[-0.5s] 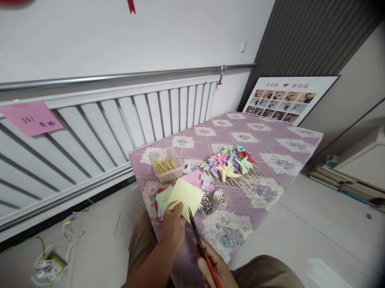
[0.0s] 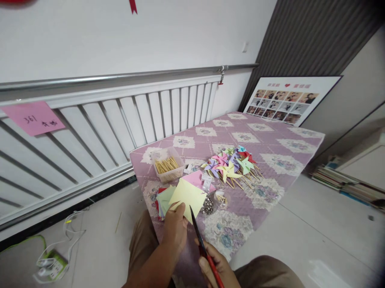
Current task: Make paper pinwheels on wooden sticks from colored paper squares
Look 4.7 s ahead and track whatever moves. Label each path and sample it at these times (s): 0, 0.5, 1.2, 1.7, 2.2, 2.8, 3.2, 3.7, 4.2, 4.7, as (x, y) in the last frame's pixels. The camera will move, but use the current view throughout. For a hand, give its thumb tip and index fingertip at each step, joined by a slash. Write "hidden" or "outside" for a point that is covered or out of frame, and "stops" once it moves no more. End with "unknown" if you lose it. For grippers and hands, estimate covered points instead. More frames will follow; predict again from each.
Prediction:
yellow paper square: (188, 198) (187, 199) (187, 199) (188, 199) (184, 197) (201, 223) (207, 213) (204, 209) (189, 196) (190, 195)
red-handled scissors: (204, 250) (204, 251) (203, 251) (204, 252) (213, 241) (227, 226) (233, 222) (229, 222) (211, 256) (207, 254)
left hand: (188, 202)/(187, 202) (187, 202)/(187, 200) (187, 202)/(186, 200) (187, 203)/(187, 200) (182, 197)/(183, 193) (197, 215)/(197, 222) (191, 221)/(199, 220) (200, 210)/(203, 204) (187, 197)/(187, 193) (187, 198)/(186, 193)

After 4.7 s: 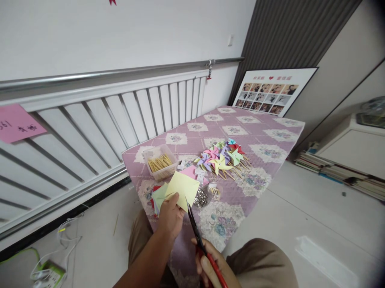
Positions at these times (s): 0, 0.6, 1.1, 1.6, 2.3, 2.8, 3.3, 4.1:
yellow paper square: (182, 190) (185, 193) (186, 195) (186, 196) (185, 197) (185, 196) (182, 200) (196, 210)
red-handled scissors: (201, 244) (202, 243) (201, 242) hidden hidden hidden hidden (221, 214)
left hand: (180, 193)/(179, 188) (183, 197)/(182, 191) (183, 198)/(182, 192) (183, 198)/(182, 193) (183, 199)/(182, 193) (182, 199)/(181, 195) (178, 197)/(181, 195) (185, 215)/(190, 210)

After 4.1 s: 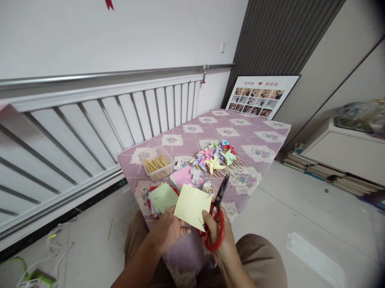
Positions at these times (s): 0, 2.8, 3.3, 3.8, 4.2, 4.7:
yellow paper square: (192, 206) (180, 193) (180, 193) (180, 193) (180, 194) (180, 204)
red-handled scissors: (215, 210) hidden (197, 238) (197, 238) (197, 239) hidden
left hand: (182, 211)/(186, 207) (180, 197)/(182, 199) (180, 197)/(182, 199) (180, 198)/(182, 201) (180, 198)/(182, 202) (174, 207)/(167, 213)

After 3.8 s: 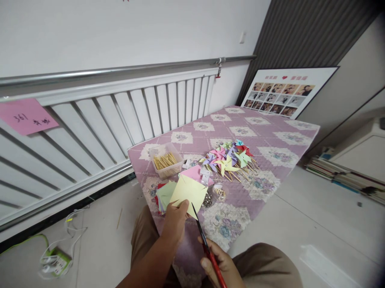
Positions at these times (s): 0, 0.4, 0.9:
yellow paper square: (189, 194) (190, 195) (189, 206)
left hand: (189, 199)/(191, 203) (189, 200)/(191, 204) (183, 209)/(175, 214)

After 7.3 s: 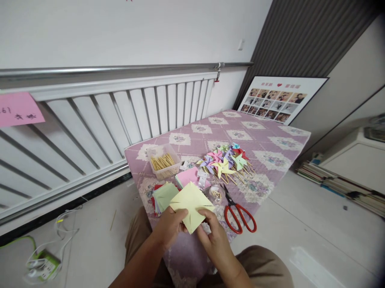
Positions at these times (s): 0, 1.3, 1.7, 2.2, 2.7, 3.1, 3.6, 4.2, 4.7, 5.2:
yellow paper square: (191, 206) (190, 206) (191, 206) (191, 206) (197, 216) (197, 218) (199, 215) (200, 210) (197, 209) (189, 202)
left hand: (191, 209)/(194, 209) (192, 209)/(194, 210) (194, 212)/(195, 211) (191, 209)/(193, 210) (189, 219)/(192, 219) (190, 220)/(193, 222) (190, 211)/(193, 206) (200, 213)/(203, 214) (199, 211)/(199, 216) (191, 199)/(193, 200)
right hand: (200, 223)/(198, 211) (199, 215)/(201, 224) (199, 214)/(201, 223) (202, 215)/(205, 221) (201, 216)/(195, 211) (195, 217)/(192, 210) (197, 213)/(195, 209) (200, 209)/(198, 204) (198, 209)/(196, 206) (205, 220)/(207, 215)

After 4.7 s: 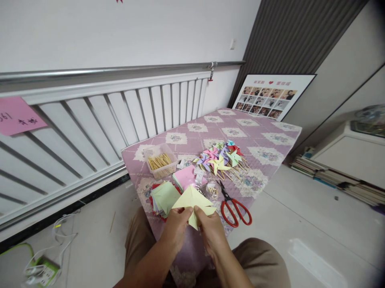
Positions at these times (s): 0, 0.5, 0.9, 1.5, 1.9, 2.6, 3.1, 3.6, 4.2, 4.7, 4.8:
yellow paper square: (193, 205) (185, 198) (188, 201) (190, 202) (191, 203) (191, 204) (197, 216) (198, 216) (202, 204) (195, 205) (194, 205)
left hand: (195, 206)/(196, 211) (187, 195)/(189, 196) (190, 200)/(192, 203) (192, 204)/(192, 209) unknown
right hand: (194, 204)/(192, 201) (201, 215)/(203, 209) (198, 218)/(192, 211) (199, 212)/(197, 218) (199, 210)/(199, 219) (206, 208)/(207, 206) (196, 215)/(190, 209) (193, 213)/(190, 206) (201, 204)/(198, 201) (193, 205)/(192, 200) (193, 205)/(191, 200)

